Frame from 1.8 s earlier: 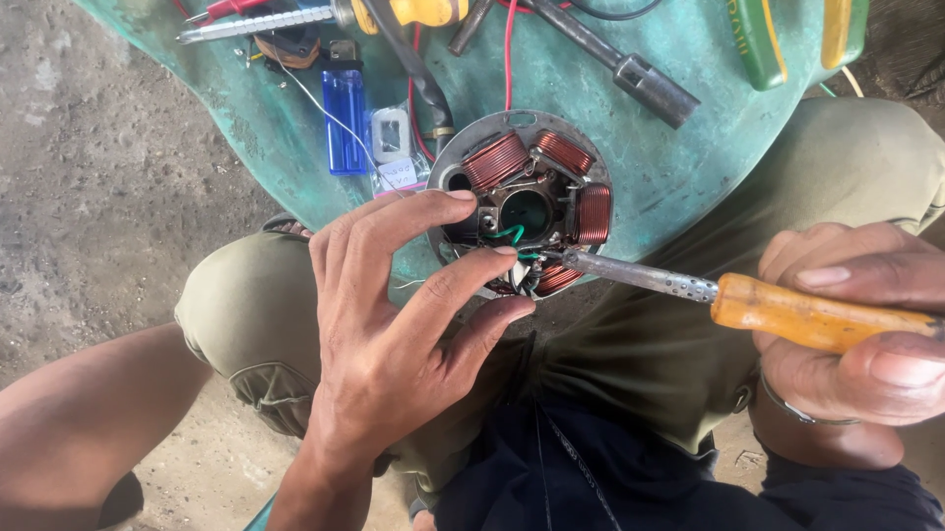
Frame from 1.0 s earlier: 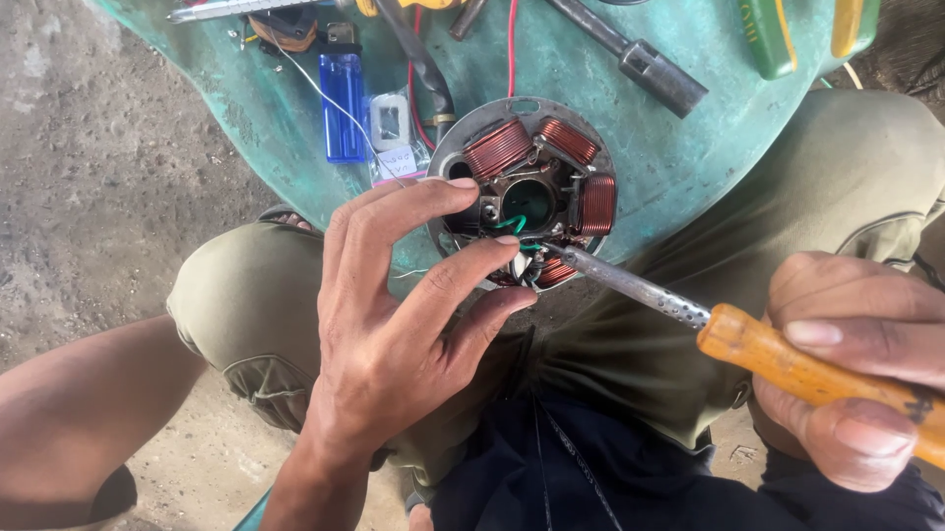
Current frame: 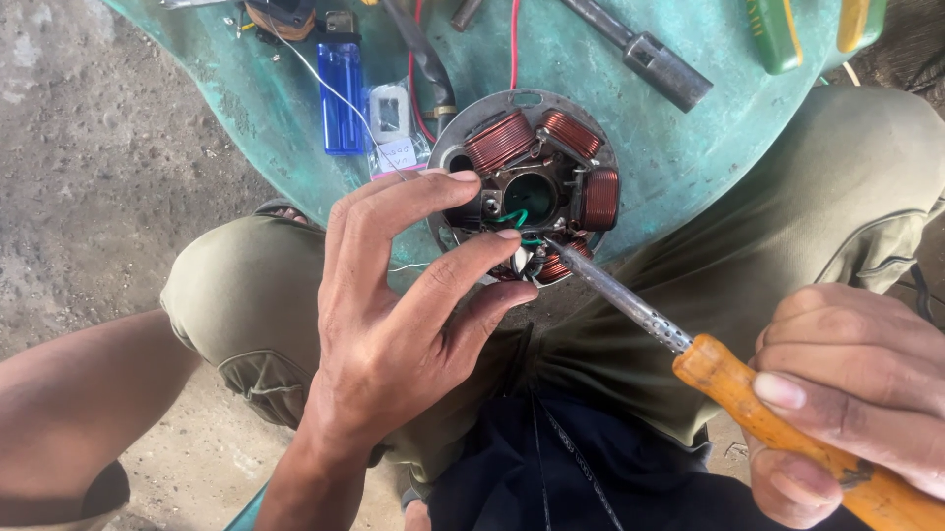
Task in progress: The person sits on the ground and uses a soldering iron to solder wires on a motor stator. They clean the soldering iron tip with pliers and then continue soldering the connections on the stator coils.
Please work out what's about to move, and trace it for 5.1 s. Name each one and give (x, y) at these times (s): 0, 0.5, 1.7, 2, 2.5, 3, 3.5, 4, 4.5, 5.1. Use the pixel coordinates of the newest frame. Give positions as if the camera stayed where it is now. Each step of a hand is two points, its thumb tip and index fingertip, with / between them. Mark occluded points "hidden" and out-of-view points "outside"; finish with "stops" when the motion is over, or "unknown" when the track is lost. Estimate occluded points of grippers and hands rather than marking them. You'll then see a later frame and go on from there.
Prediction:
soldering iron with orange handle: (700, 361) (688, 371) (710, 343) (699, 359) (689, 367) (689, 365) (702, 364) (717, 365) (705, 364) (706, 365)
right hand: (795, 478)/(766, 383) (759, 460)/(755, 387) (857, 485)/(780, 364) (810, 473)/(778, 379) (768, 477)/(748, 386) (771, 474)/(751, 382) (821, 489)/(772, 378) (843, 502)/(786, 383) (827, 497)/(782, 380) (821, 499)/(776, 380)

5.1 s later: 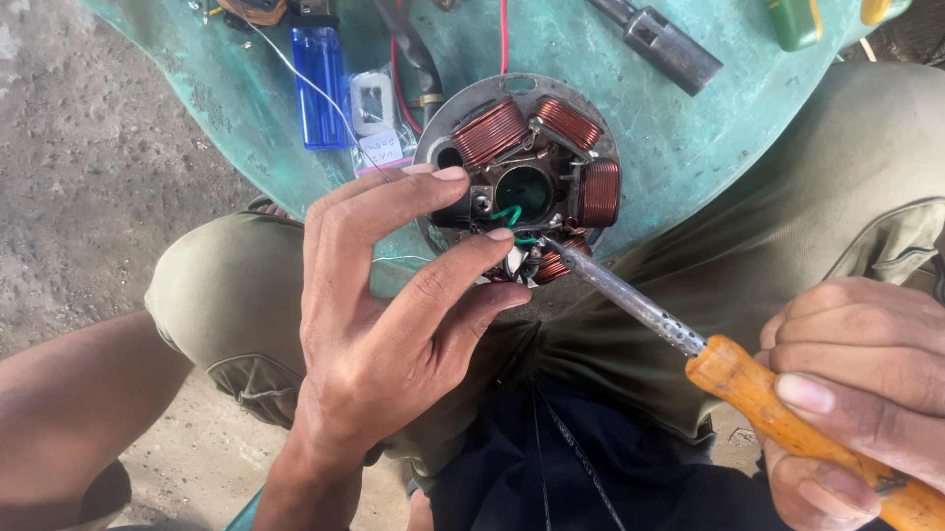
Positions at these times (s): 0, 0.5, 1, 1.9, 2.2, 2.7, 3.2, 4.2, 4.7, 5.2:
right hand: (837, 507)/(788, 379) (821, 515)/(772, 394) (832, 504)/(777, 379) (855, 513)/(803, 380) (833, 510)/(787, 379) (834, 515)/(792, 384) (843, 513)/(801, 386) (851, 497)/(797, 380) (834, 510)/(780, 378) (818, 521)/(777, 398)

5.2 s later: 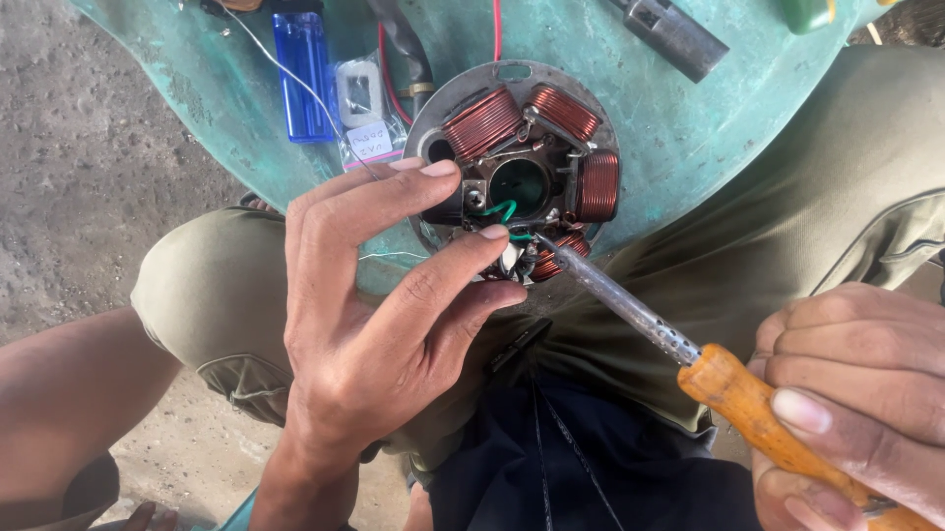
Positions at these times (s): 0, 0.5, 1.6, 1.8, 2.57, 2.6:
soldering iron with orange handle: (706, 372) (705, 382) (694, 389) stops
right hand: (820, 519)/(778, 394) (775, 460)/(759, 397) (747, 496)/(758, 400) (735, 489)/(743, 391) (751, 499)/(764, 415) (754, 498)/(764, 414)

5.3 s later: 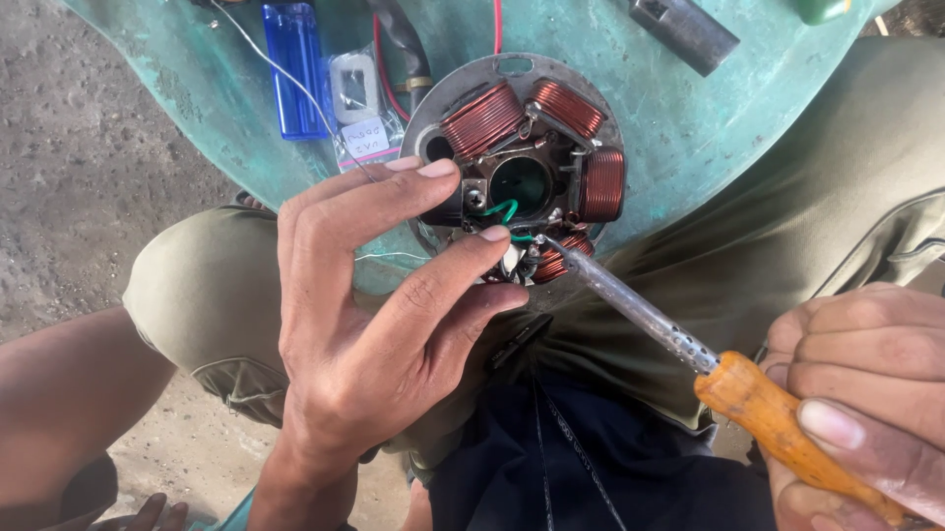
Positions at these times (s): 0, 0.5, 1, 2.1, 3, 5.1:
left hand: (516, 287)/(501, 237) (522, 291)/(503, 236) (516, 289)/(503, 237) (517, 292)/(500, 238) (515, 292)/(501, 238) (428, 320)/(367, 282)
right hand: (809, 429)/(771, 398) (805, 468)/(790, 401) (794, 482)/(799, 406) (766, 455)/(784, 398) (800, 467)/(813, 409) unknown

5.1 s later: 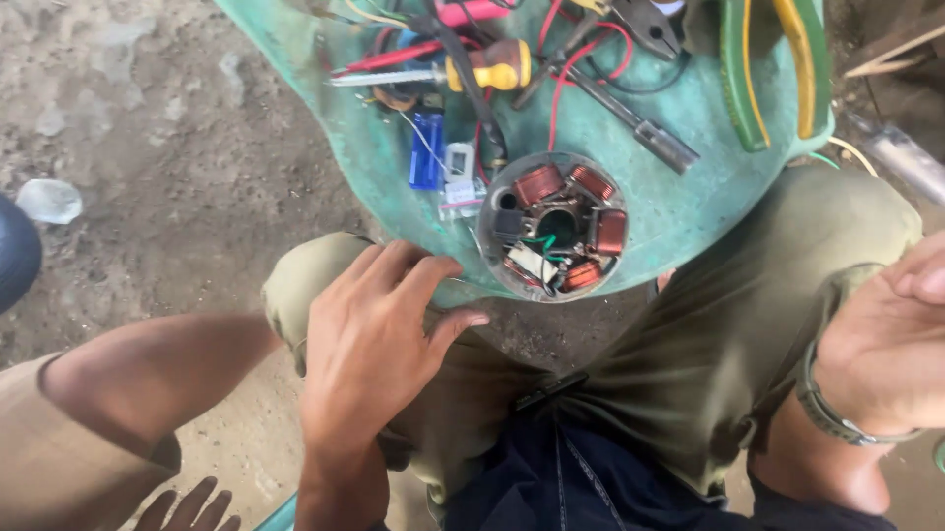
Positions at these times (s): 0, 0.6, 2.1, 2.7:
soldering iron with orange handle: hidden (924, 273) (747, 271) (739, 274)
thin silver solder wire: (436, 159) (442, 172) (475, 162) (475, 162)
left hand: (486, 298)/(450, 269) (475, 275)/(469, 270) (527, 193)/(514, 182) (528, 190)/(513, 182)

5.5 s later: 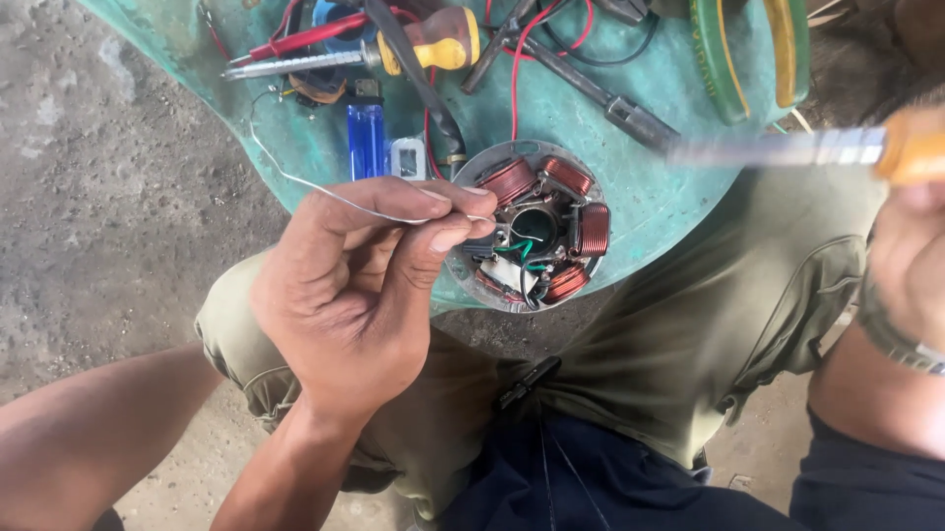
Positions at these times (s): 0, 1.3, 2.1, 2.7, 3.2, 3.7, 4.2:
soldering iron with orange handle: (890, 148) (732, 253) (725, 256) (727, 257) (734, 259) stops
thin silver solder wire: (362, 208) (408, 206) (410, 204) stops
left hand: (448, 227)/(425, 220) (496, 229)/(478, 228) (499, 223)/(483, 218) (499, 220)/(482, 215) (501, 215)/(484, 212) stops
right hand: outside/(933, 130) (873, 229)/(818, 215) (863, 233)/(814, 214) (862, 237)/(812, 218) (870, 246)/(821, 222) (868, 253)/(817, 222) (875, 255)/(817, 226)

